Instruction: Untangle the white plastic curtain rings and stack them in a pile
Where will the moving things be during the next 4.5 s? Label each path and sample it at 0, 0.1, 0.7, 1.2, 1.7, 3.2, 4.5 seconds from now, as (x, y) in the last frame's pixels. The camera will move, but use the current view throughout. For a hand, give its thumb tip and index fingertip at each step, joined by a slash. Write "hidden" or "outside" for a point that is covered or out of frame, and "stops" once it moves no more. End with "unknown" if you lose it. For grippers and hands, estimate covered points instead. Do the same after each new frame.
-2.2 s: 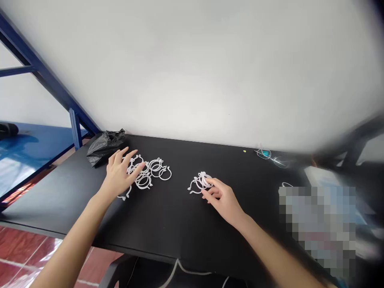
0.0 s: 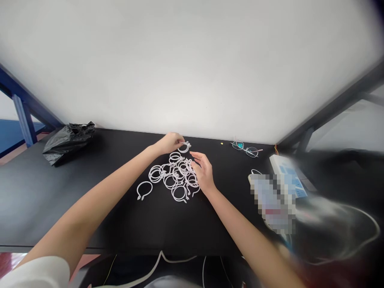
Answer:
white plastic curtain ring: (184, 147) (179, 143) (165, 163) (164, 163) (164, 163) (151, 171) hidden
left hand: (184, 144)/(183, 145) (180, 142)/(178, 143) (171, 163)/(170, 163) (169, 164)/(171, 167) (167, 158)/(174, 161) (160, 178)/(165, 159) (172, 180)/(180, 161)
right hand: (192, 162)/(191, 154) (192, 161)/(191, 155) (188, 164)/(187, 161) (179, 171)/(178, 165) (179, 173)/(176, 165) (191, 165)/(186, 164) (178, 174)/(178, 159)

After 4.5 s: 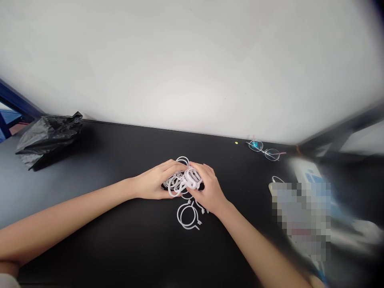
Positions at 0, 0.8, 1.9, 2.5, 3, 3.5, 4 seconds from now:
pile of white curtain rings: (183, 182) (181, 189) (181, 182) (179, 183) (179, 182) (179, 181) (175, 182)
left hand: (180, 194)/(191, 169) (173, 220)/(191, 168) (177, 174)/(187, 165) (167, 179)/(186, 159) (173, 201)/(187, 159) (178, 176)/(181, 160) (170, 169)/(177, 161)
right hand: (187, 184)/(187, 165) (177, 211)/(186, 159) (197, 177)/(187, 163) (193, 178)/(190, 167) (179, 201)/(186, 168) (188, 183)/(187, 175) (181, 185)/(186, 186)

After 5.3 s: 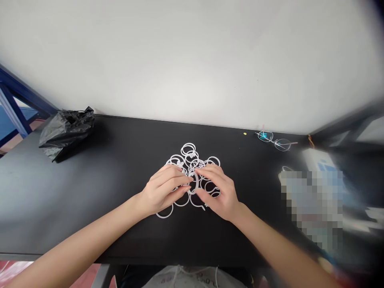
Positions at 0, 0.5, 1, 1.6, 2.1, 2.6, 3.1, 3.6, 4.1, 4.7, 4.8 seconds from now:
white plastic curtain ring: (193, 182) (196, 194) (198, 189) (201, 186) (195, 189) (190, 186) (188, 187) (157, 145) (140, 146) stops
left hand: (187, 187)/(196, 183) (191, 195)/(201, 191) (200, 212)/(203, 178) (199, 199)/(198, 172) (197, 203)/(200, 176) (190, 199)/(194, 171) (189, 199)/(193, 173) (161, 151)/(160, 141) (146, 150)/(141, 143) (173, 170)/(171, 173) (174, 170)/(172, 169)
right hand: (195, 188)/(193, 173) (189, 206)/(192, 177) (194, 199)/(200, 177) (205, 197)/(204, 176) (208, 192)/(203, 174) (209, 187)/(206, 185) (210, 189)/(205, 188) (218, 177)/(222, 159) (222, 176)/(216, 175) (224, 175)/(217, 180) (223, 175)/(217, 180)

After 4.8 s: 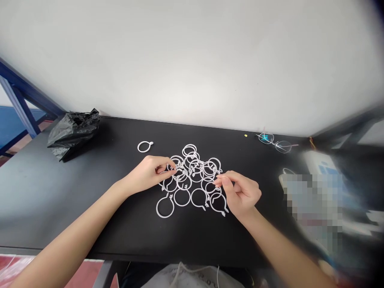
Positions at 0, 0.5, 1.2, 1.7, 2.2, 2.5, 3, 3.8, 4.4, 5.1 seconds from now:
white plastic curtain ring: (179, 172) (179, 171) (185, 176) (191, 186) (189, 182) (189, 180) (188, 181) (189, 183) (173, 159) (149, 145)
left hand: (175, 170)/(173, 170) (175, 171)/(174, 169) (182, 167)/(179, 182) (189, 174)/(188, 191) (193, 194)/(193, 170) (191, 190)/(194, 169) (191, 193)/(194, 171) (192, 193)/(194, 172) (179, 166)/(177, 153) (153, 150)/(149, 141)
right hand: (223, 176)/(217, 181) (222, 176)/(217, 182) (219, 176)/(214, 183) (202, 189)/(199, 174) (204, 184)/(199, 184) (206, 184)/(200, 182) (206, 185)/(201, 186) (207, 187)/(202, 188) (215, 175)/(216, 164) (215, 175)/(211, 171)

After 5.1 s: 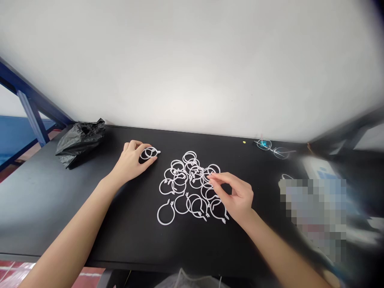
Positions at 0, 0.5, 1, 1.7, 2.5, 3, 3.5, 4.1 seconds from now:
white plastic curtain ring: hidden hidden hidden (181, 174) (186, 170) (183, 175) (196, 187) (197, 192)
left hand: (155, 157)/(151, 148) (155, 158)/(151, 148) (171, 169)/(175, 167) (176, 170)/(179, 171) (177, 175)/(175, 171) (182, 186)/(177, 179) (188, 196)/(187, 188) (190, 189)/(194, 176)
right hand: (214, 181)/(210, 177) (214, 181)/(209, 178) (214, 182)/(207, 180) (214, 182)/(206, 180) (213, 183)/(207, 181) (210, 183)/(204, 180) (204, 188)/(202, 190) (207, 186)/(204, 182)

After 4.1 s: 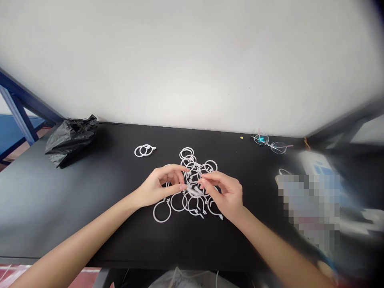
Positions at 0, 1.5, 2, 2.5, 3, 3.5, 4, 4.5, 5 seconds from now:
white plastic curtain ring: (193, 189) (182, 203) (187, 204) (189, 192) (185, 183) (184, 184) (183, 185) (172, 172) (141, 150)
left hand: (185, 187)/(190, 173) (189, 198)/(181, 193) (189, 197)/(188, 180) (194, 203)/(198, 180) (189, 195)/(192, 178) (188, 194)/(192, 175) (188, 194)/(191, 174) (177, 175)/(177, 162) (151, 156)/(147, 147)
right hand: (203, 183)/(200, 179) (185, 214)/(183, 201) (186, 205)/(185, 203) (196, 194)/(195, 191) (197, 192)/(196, 191) (198, 190)/(194, 186) (203, 190)/(195, 185) (203, 187)/(201, 172) (207, 182)/(202, 175)

